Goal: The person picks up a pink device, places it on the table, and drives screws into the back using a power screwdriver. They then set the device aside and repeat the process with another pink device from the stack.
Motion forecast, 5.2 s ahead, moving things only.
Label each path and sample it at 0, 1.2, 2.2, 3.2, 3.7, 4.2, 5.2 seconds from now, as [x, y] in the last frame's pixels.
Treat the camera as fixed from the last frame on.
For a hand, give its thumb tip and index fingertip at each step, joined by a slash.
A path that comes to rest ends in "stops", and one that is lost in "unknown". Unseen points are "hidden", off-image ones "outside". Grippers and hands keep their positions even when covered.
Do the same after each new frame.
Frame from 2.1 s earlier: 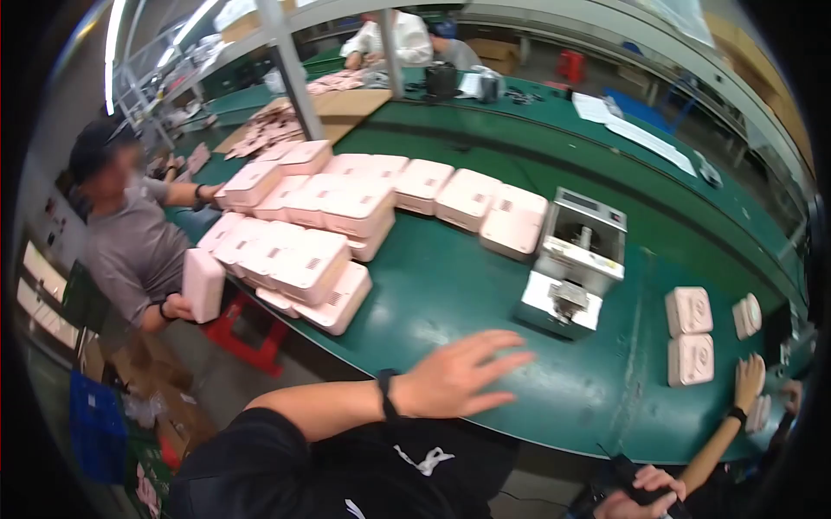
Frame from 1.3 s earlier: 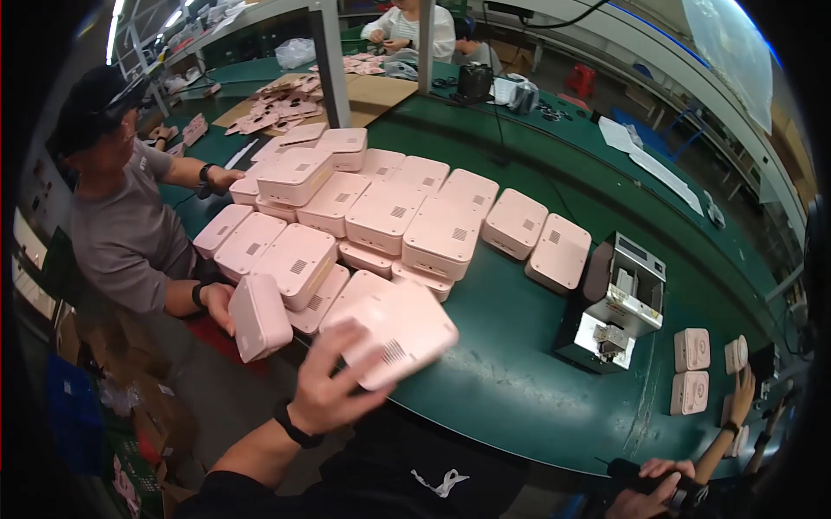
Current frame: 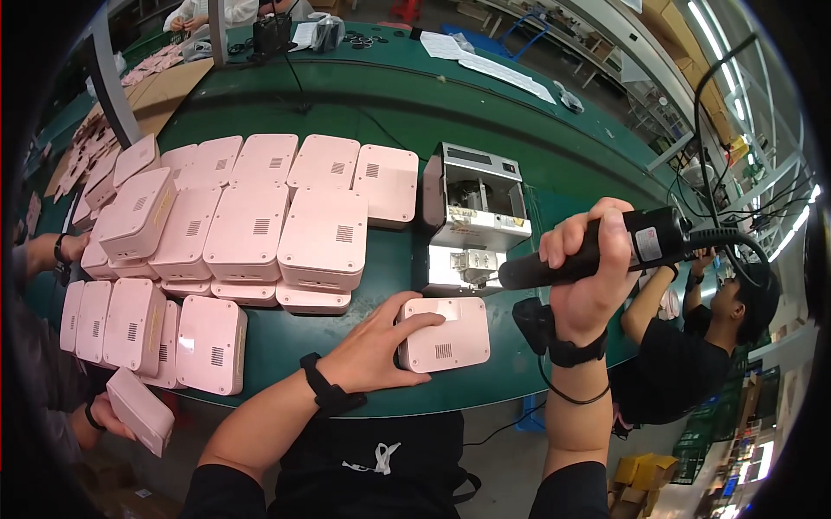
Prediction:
black power screwdriver: [595, 249] [582, 272] [586, 263] [564, 260] [575, 242] [546, 273] [592, 245]
right hand: [608, 206]/[591, 211] [581, 245]/[569, 245] [599, 227]/[580, 227] [572, 241]/[549, 238] [595, 206]/[569, 209] [574, 244]/[541, 237] [622, 213]/[595, 209]

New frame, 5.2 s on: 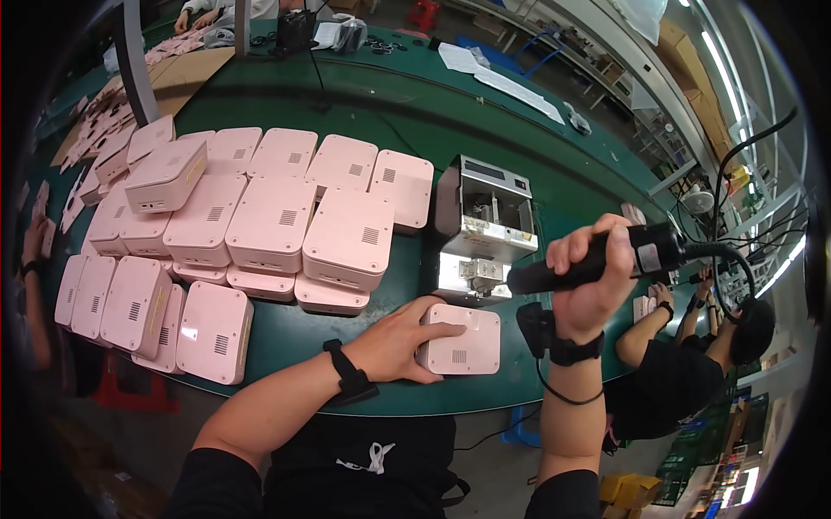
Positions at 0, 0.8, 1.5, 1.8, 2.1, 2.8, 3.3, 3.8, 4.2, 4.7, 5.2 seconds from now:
black power screwdriver: [597, 258] [541, 284] [540, 279] [588, 272] [584, 245] [614, 357] [592, 350] [603, 266] [599, 318] [573, 369] [571, 355]
right hand: [626, 231]/[601, 226] [561, 268]/[534, 255] [528, 267]/[516, 255] [591, 246]/[569, 240] [595, 213]/[580, 216] [648, 346]/[620, 330] [614, 344]/[594, 326] [624, 236]/[601, 230] [635, 287]/[602, 282] [613, 365]/[583, 339] [609, 348]/[580, 330]

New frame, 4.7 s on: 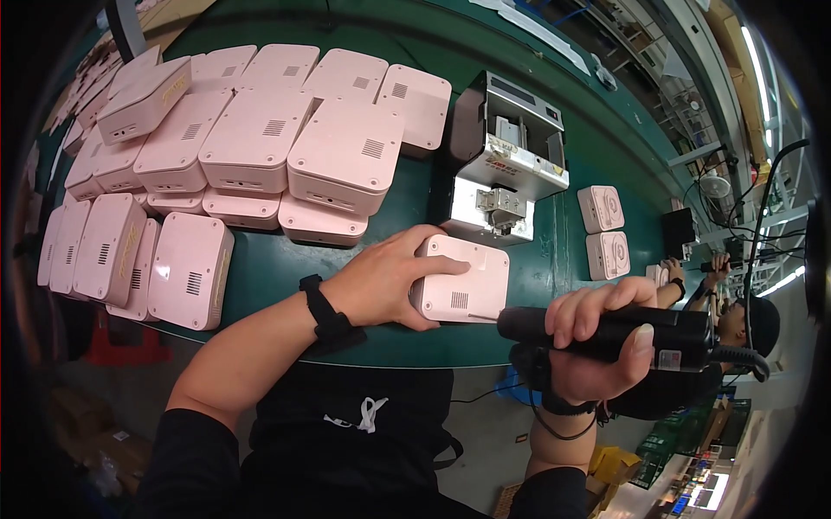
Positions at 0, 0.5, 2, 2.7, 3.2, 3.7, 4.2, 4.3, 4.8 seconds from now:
pink plastic device: [462, 280] [462, 277] [459, 274] [459, 274] [463, 276] [548, 317] [605, 298] [615, 310] [615, 310]
black power screwdriver: [608, 333] [604, 316] [618, 326] [558, 325] [613, 384] [586, 412] [579, 415] [579, 415] [593, 377]
left hand: [430, 321]/[465, 269] [429, 320]/[464, 268] [433, 318]/[465, 263] [430, 318]/[468, 267] [424, 323]/[460, 267] [524, 289]/[506, 295] [586, 285]/[576, 290] [579, 306]/[571, 296] [235, 313]/[196, 269]
right hand: [657, 336]/[620, 298] [651, 314]/[614, 287] [702, 324]/[646, 278] [617, 334]/[573, 277] [653, 401]/[627, 354] [594, 425]/[587, 393] [585, 430]/[578, 395] [592, 429]/[583, 397] [623, 376]/[616, 358]

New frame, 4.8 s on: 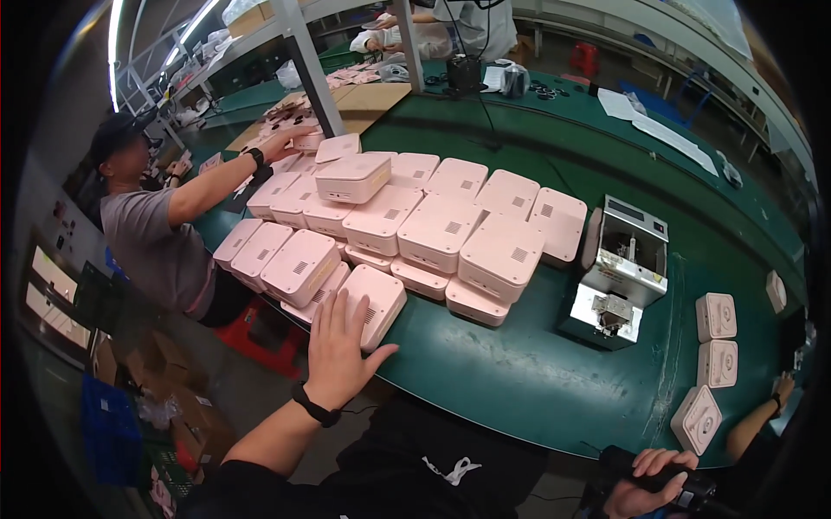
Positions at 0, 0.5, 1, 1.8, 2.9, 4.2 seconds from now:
pink plastic device: [370, 306] [503, 399] [566, 375] [561, 354] [563, 356] [561, 363]
black power screwdriver: [658, 476] [661, 462] [713, 394] [698, 307] [683, 318] [671, 308]
left hand: [390, 345]/[375, 304] [456, 424]/[501, 404] [521, 402]/[567, 365] [524, 384]/[568, 345] [525, 387]/[566, 348] [527, 397]/[568, 357]
right hand: [686, 479]/[685, 459] [683, 458]/[679, 444] [749, 380]/[733, 368] [710, 274]/[698, 278] [690, 294]/[683, 293] [686, 279]/[670, 280]

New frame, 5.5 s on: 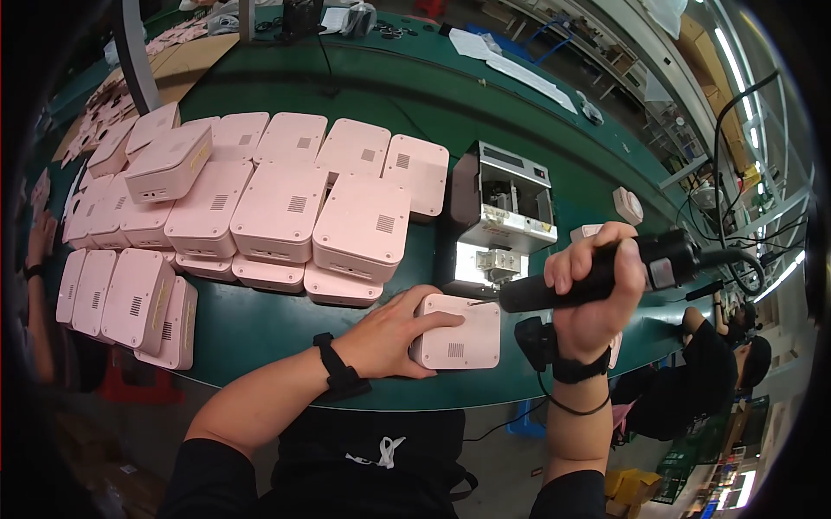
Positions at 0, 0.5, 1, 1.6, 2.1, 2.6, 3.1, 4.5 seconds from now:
black power screwdriver: [600, 274] [548, 274] [541, 264] [603, 249] [619, 344] [599, 344] [607, 250] [573, 358]
right hand: [633, 239]/[602, 237] [568, 256]/[538, 241] [559, 252]/[528, 239] [626, 218]/[605, 219] [654, 329]/[627, 316] [619, 337]/[595, 319] [632, 217]/[611, 216] [605, 367]/[576, 336]

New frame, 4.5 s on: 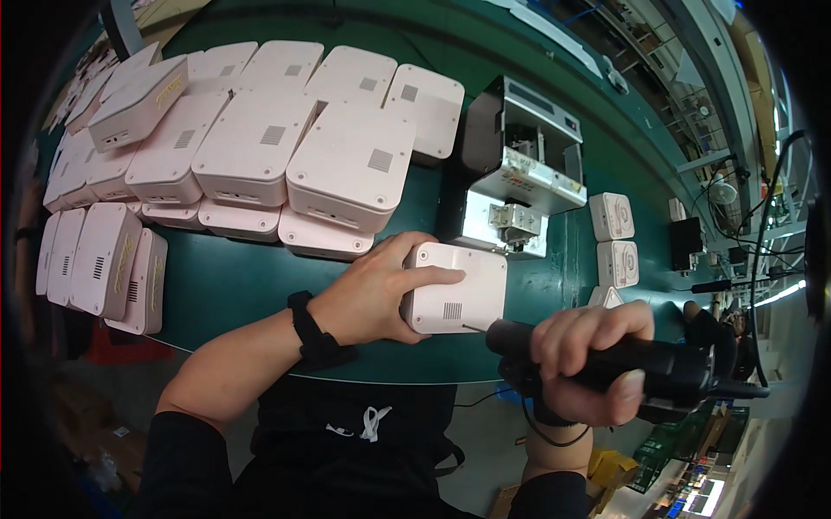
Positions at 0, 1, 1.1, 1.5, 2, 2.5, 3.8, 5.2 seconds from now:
pink plastic device: [605, 298] [605, 298] [605, 298] [605, 298] [605, 298] [605, 298] [632, 295] [653, 334]
pink plastic device: [456, 288] [454, 294] [455, 292] [452, 294] [447, 293] [498, 329] [599, 253] [610, 268]
pink plastic device: [105, 259] [105, 259] [105, 259] [105, 259] [105, 259] [105, 259] [105, 259] [115, 287]
black power screwdriver: [602, 359] [619, 362] [612, 373] [559, 374] [554, 358] [607, 421] [622, 302] [591, 308]
left hand: [419, 332]/[461, 280] [427, 330]/[464, 277] [427, 329]/[465, 275] [431, 332]/[467, 280] [425, 332]/[459, 280] [467, 331]/[465, 292] [565, 273]/[586, 250] [146, 332]/[108, 311]
right hand: [642, 378]/[608, 330] [697, 346]/[650, 305] [692, 370]/[643, 320] [613, 391]/[576, 320] [639, 402]/[584, 320] [612, 428]/[605, 401] [610, 314]/[629, 297] [608, 282]/[619, 261]

